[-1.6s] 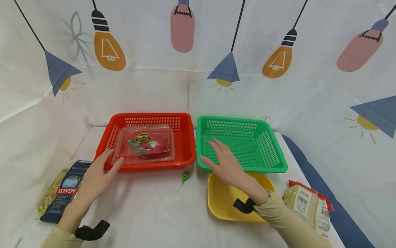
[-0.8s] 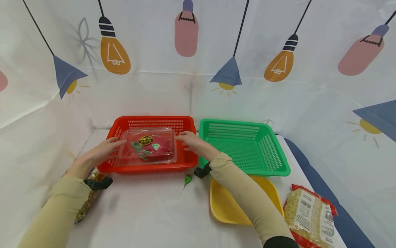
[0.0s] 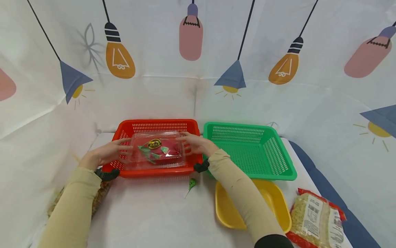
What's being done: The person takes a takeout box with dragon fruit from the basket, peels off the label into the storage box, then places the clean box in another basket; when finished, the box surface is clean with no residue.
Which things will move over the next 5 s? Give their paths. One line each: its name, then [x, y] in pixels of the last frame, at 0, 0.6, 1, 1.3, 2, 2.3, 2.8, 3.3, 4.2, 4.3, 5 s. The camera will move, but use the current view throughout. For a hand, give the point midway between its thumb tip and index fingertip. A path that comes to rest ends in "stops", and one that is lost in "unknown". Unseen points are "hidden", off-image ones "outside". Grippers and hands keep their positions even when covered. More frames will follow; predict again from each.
clear plastic box with dragon fruit: [156, 150] [157, 151] [157, 150] [157, 150] [155, 147] [154, 145] [153, 144] [155, 159] [151, 198] [151, 203] [150, 210]
round black and yellow label sticker: [155, 144] [155, 145] [155, 144] [155, 143] [154, 139] [152, 137] [151, 135] [152, 150] [147, 192] [148, 197] [145, 206]
left hand: [130, 143] [130, 145] [130, 144] [130, 144] [129, 136] [128, 133] [124, 130] [121, 144] [115, 182] [114, 186] [118, 197]
right hand: [177, 136] [177, 137] [177, 137] [178, 136] [178, 131] [179, 129] [181, 128] [185, 140] [183, 178] [183, 183] [178, 195]

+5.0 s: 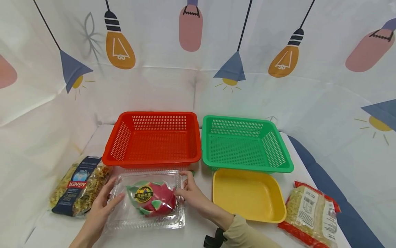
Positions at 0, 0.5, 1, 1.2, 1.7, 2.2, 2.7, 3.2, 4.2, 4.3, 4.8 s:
round black and yellow label sticker: [143, 194] [144, 190] [145, 189] [145, 189] [145, 189] [146, 189] [145, 189] [145, 189] [149, 189] [153, 187] [171, 189]
right hand: [176, 185] [176, 182] [163, 183] [150, 188] [145, 191] [149, 188] [151, 187] [149, 187] [152, 185] [156, 185] [171, 186]

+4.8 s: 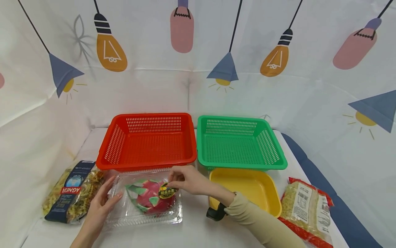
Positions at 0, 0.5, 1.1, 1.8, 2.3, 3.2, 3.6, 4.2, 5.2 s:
round black and yellow label sticker: [167, 191] [179, 190] [203, 182] [223, 189] [227, 190] stops
right hand: [168, 187] [182, 193] [206, 185] [227, 191] [230, 190] [229, 193] [228, 193] [235, 193] [222, 186]

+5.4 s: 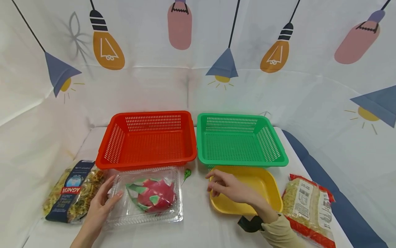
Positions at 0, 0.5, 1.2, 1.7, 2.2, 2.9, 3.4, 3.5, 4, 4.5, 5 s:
clear plastic box with dragon fruit: [145, 196] [146, 196] [146, 195] [147, 196] [155, 194] [172, 185] [191, 173] [194, 171] [205, 162] [215, 152] [224, 145]
right hand: [208, 185] [176, 185] [174, 185] [175, 184] [186, 180] [206, 170] [224, 162] [227, 161] [237, 154] [245, 147] [253, 139]

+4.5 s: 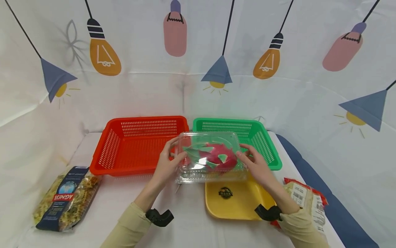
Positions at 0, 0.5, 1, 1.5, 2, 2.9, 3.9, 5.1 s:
clear plastic box with dragon fruit: [210, 156] [220, 149] [225, 145] [228, 143] [230, 145] stops
left hand: [182, 145] [191, 138] [198, 131] [202, 131] [207, 135] [209, 137] stops
right hand: [240, 150] [247, 142] [252, 139] [254, 137] [254, 142] stops

